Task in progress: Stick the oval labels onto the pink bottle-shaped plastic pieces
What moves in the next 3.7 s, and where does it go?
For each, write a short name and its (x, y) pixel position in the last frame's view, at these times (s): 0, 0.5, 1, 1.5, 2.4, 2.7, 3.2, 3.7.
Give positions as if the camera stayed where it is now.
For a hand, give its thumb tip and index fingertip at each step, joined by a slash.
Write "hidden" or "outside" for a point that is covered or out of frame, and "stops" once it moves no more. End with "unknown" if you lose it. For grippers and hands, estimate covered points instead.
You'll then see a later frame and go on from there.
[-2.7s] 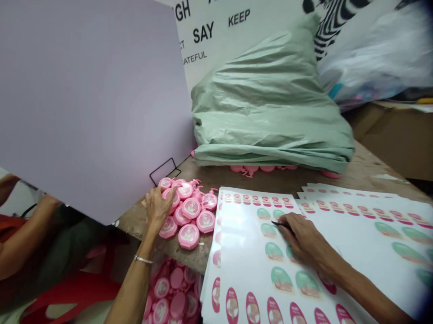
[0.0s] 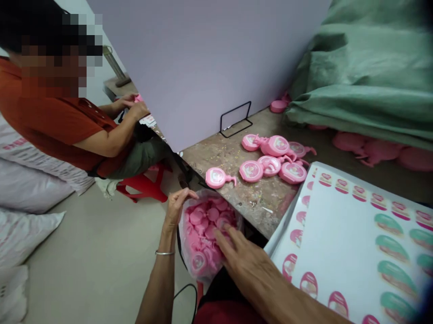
bunch of pink bottle-shaped plastic pieces: (272, 160) (272, 160) (272, 160) (269, 161) (240, 188) (214, 212) (213, 222) (213, 222)
left hand: (187, 189)/(195, 199) (233, 132)/(235, 136) (256, 120)/(260, 128) (269, 120)/(272, 132) (237, 150)/(239, 165) (198, 179)/(205, 192) (273, 299)/(289, 289) unknown
right hand: (228, 253)/(208, 228) (304, 179)/(313, 143) unknown

